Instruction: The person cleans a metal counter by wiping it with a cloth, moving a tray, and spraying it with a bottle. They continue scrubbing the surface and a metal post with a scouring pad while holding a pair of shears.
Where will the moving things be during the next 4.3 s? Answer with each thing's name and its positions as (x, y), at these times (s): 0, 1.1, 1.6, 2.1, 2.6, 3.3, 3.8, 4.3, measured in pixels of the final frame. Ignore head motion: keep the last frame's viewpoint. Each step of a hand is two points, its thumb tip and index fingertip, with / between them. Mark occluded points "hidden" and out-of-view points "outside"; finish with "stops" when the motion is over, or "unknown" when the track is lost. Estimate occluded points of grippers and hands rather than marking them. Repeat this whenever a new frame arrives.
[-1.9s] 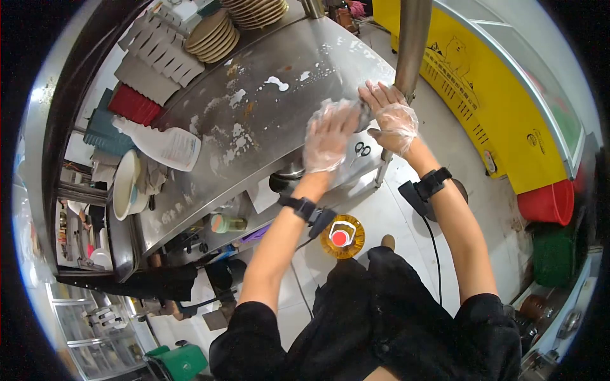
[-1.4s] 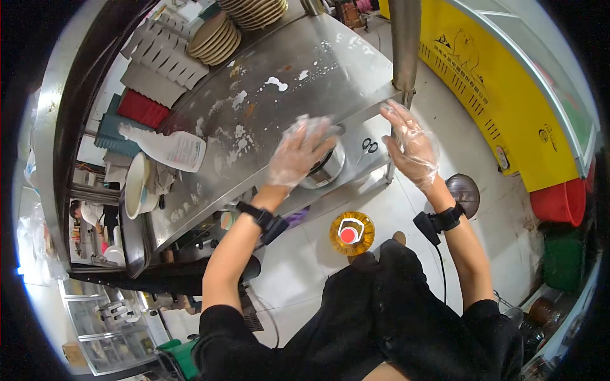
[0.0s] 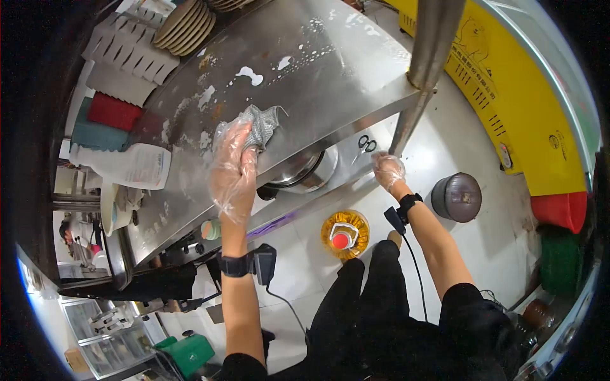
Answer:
grey mesh scouring cloth: (259, 128) (254, 132) (236, 146) (236, 146) (246, 135) (253, 130) (255, 134) (256, 129)
black-handled shears: (367, 144) (371, 189) (360, 248) (378, 249) (341, 183) (334, 152) (328, 158) (322, 162)
left hand: (249, 149)/(249, 126) (258, 152)/(243, 128) (360, 224)/(359, 202) (362, 231)/(368, 205) (250, 140)/(242, 122) (255, 138)/(248, 121) (266, 146)/(254, 123) (262, 142)/(250, 120)
right hand: (375, 165)/(375, 157) (388, 189)/(390, 185) (393, 219)/(394, 216) (381, 209)/(374, 190) (349, 167)/(365, 170) (344, 152)/(357, 145) (342, 153)/(358, 149) (341, 156)/(355, 149)

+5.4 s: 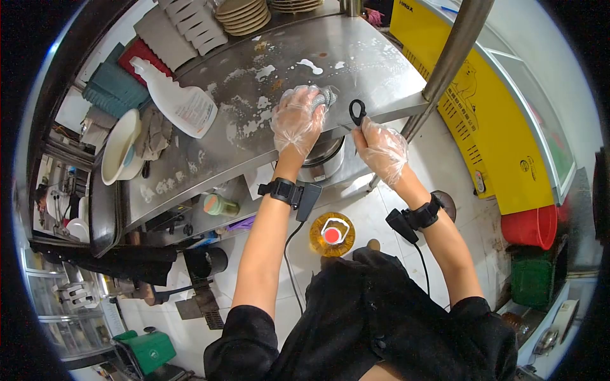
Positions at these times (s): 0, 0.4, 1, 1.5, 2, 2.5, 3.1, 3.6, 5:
grey mesh scouring cloth: (321, 98) (322, 98) (339, 108) (356, 116) (393, 105) (392, 103) (363, 114) (379, 112) (368, 96)
black-handled shears: (356, 122) (354, 123) (415, 139) (423, 149) (433, 145) (445, 139) (465, 153) (438, 145) (412, 133)
left hand: (321, 107)/(316, 92) (320, 107)/(316, 93) (334, 118)/(338, 101) (346, 133)/(372, 128) (384, 121)/(404, 116) (381, 118)/(403, 108) (370, 135)/(381, 127) (373, 132)/(392, 129) (368, 104)/(371, 93)
right hand: (355, 132)/(365, 133) (353, 134)/(364, 135) (405, 147)/(409, 149) (416, 155)/(420, 156) (424, 150)/(427, 149) (438, 144)/(439, 142) (458, 155)/(458, 156) (430, 147)/(430, 146) (400, 127)/(406, 128)

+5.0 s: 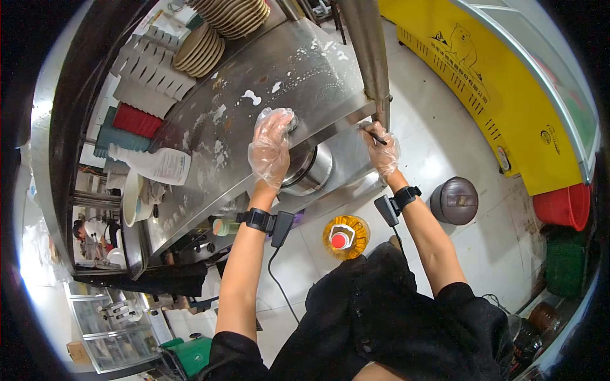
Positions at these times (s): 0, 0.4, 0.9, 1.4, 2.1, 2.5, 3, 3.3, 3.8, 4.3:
grey mesh scouring cloth: (289, 123) (289, 123) (289, 122) (286, 124) (326, 106) (323, 106) (325, 107) (326, 105) (341, 94) (335, 96)
black-handled shears: (375, 136) (371, 140) (370, 142) (386, 109) (387, 97) (383, 98) (374, 98) (374, 106) (417, 72) (372, 49)
left hand: (287, 133)/(291, 118) (285, 135)/(292, 118) (286, 134)/(292, 118) (284, 135)/(291, 121) (318, 114)/(329, 102) (315, 114)/(327, 101) (315, 115)/(329, 101) (316, 114)/(327, 98) (334, 102)/(340, 84) (331, 116)/(339, 92)
right hand: (360, 133)/(366, 132) (361, 136)/(366, 135) (360, 136)/(364, 136) (388, 119)/(391, 114) (381, 118)/(385, 116) (379, 112)/(382, 107) (371, 111)/(376, 111) (374, 119)/(376, 118) (410, 84)/(421, 85) (381, 60)/(386, 57)

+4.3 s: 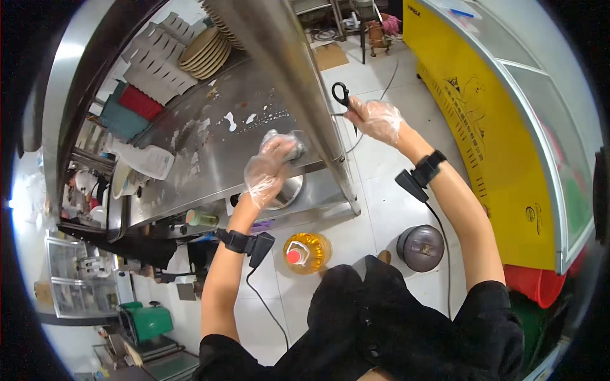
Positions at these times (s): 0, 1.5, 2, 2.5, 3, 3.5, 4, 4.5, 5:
grey mesh scouring cloth: (291, 147) (308, 134) (297, 148) hidden hidden hidden hidden hidden hidden
black-handled shears: (343, 103) (320, 117) (325, 126) (317, 127) (316, 130) (314, 132) (318, 130) (320, 128) (326, 129)
left hand: (283, 165)/(294, 145) (310, 150)/(304, 135) (304, 169)/(295, 152) (307, 168)/(298, 162) (308, 163)/(297, 156) (309, 162)/(294, 153) (306, 162)/(293, 155) (307, 164)/(292, 158) (304, 164)/(289, 158)
right hand: (348, 117)/(357, 113) (336, 120)/(333, 113) (342, 127)/(342, 123) (333, 126)/(334, 120) (332, 125)/(326, 118) (328, 127)/(323, 120) (333, 125)/(327, 118) (334, 122)/(329, 115) (343, 132)/(342, 126)

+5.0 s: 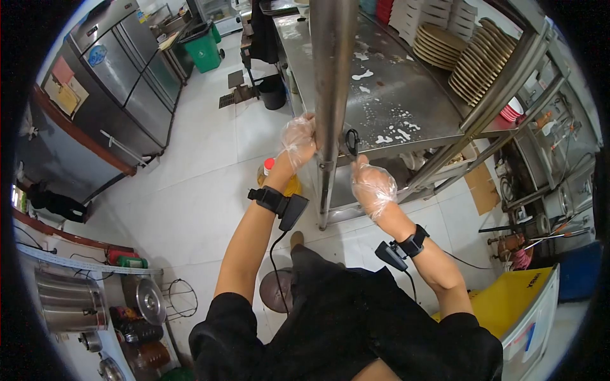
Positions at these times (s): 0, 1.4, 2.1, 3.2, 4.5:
black-handled shears: (352, 150) (349, 147) (366, 159) (352, 148) (352, 150)

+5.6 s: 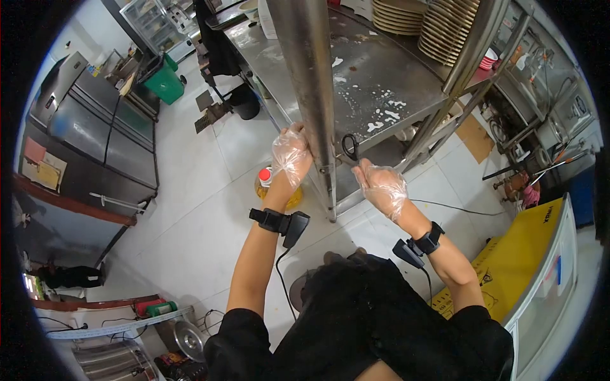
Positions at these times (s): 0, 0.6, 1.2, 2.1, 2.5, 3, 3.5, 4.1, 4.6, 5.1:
grey mesh scouring cloth: hidden hidden hidden (348, 191) (362, 146) (438, 99) (387, 129) (426, 102) (389, 99) (393, 98)
black-handled shears: (351, 154) (347, 150) (351, 159) (409, 174) (435, 159) (474, 150) (474, 149) (470, 110) (450, 94) (449, 93)
left hand: (305, 145)/(308, 132) (307, 142)/(312, 130) (303, 142)/(308, 129) (343, 202)/(347, 185) (357, 161)/(370, 137) (438, 118)/(443, 106) (387, 143)/(402, 127) (424, 104)/(425, 96) (389, 104)/(384, 93) (391, 106)/(389, 94)
right hand: (355, 167)/(367, 171) (349, 166)/(359, 170) (349, 164)/(342, 182) (412, 187)/(410, 198) (438, 169)/(436, 179) (473, 158)/(469, 168) (473, 157)/(469, 166) (471, 119)/(474, 119) (456, 107)/(458, 106) (453, 108)/(456, 106)

